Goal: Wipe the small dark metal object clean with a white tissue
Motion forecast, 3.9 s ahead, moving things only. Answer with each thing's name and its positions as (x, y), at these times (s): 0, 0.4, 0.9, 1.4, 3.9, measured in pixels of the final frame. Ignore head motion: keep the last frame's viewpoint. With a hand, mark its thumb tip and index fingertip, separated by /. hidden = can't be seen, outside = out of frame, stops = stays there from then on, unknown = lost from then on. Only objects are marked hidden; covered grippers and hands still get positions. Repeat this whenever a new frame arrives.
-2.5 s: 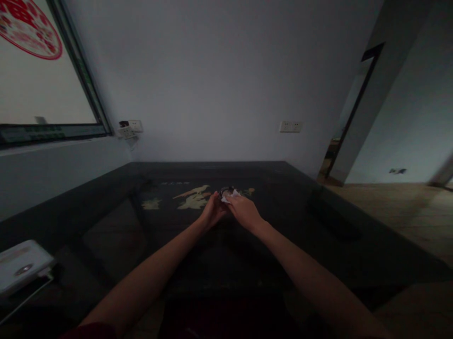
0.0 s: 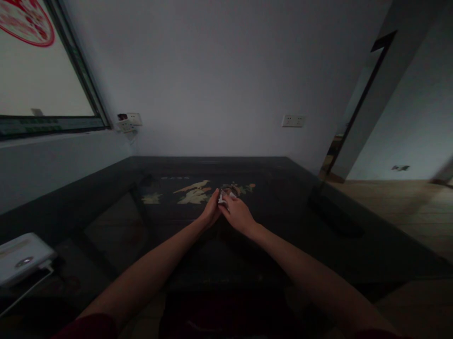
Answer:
white tissue: (223, 198) (225, 195) (226, 195) (225, 198) (231, 194)

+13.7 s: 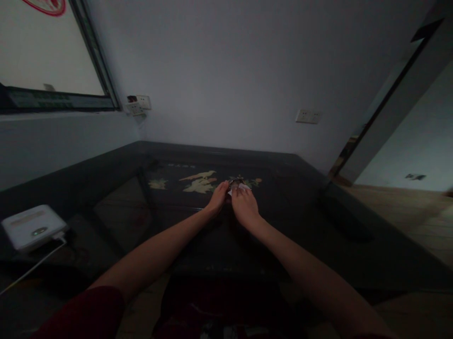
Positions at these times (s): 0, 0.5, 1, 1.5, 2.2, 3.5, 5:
white tissue: (238, 187) (233, 189) (231, 189) (232, 188) (233, 188) (244, 187) (251, 188)
right hand: (235, 196)/(233, 189) (229, 199)/(226, 190) (231, 198)/(227, 190) (230, 199)/(227, 190) (230, 199)/(227, 191) (239, 186)/(236, 182) (244, 185)/(246, 182)

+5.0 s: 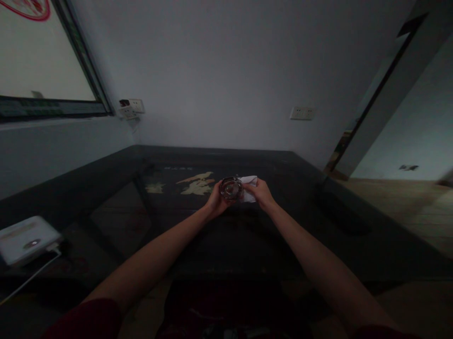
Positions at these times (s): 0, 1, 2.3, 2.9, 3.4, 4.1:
small dark round metal object: (231, 189) hidden (240, 188) (243, 185) (240, 187) hidden
white tissue: (248, 187) hidden (235, 173) (236, 176) (226, 182) (227, 183)
right hand: (241, 185)/(243, 182) (254, 171)/(256, 172) (246, 175)/(237, 183) (251, 173)/(241, 179) (249, 175)/(241, 181) unknown

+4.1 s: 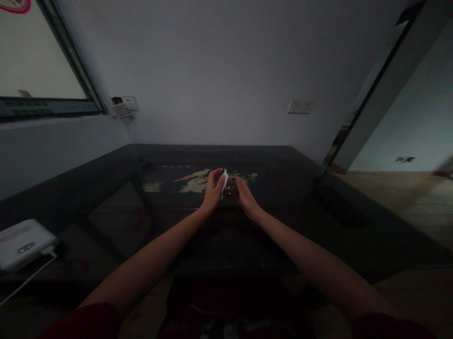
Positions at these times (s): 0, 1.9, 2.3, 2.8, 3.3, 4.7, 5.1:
small dark round metal object: hidden (231, 184) (226, 183) (232, 182) (225, 185) (230, 182) (241, 181)
left hand: (224, 176)/(223, 172) (216, 169)/(225, 170) (212, 166)/(228, 171) (217, 171)/(226, 168) (212, 169)/(218, 172) (213, 174)/(220, 172) (221, 173)/(226, 165)

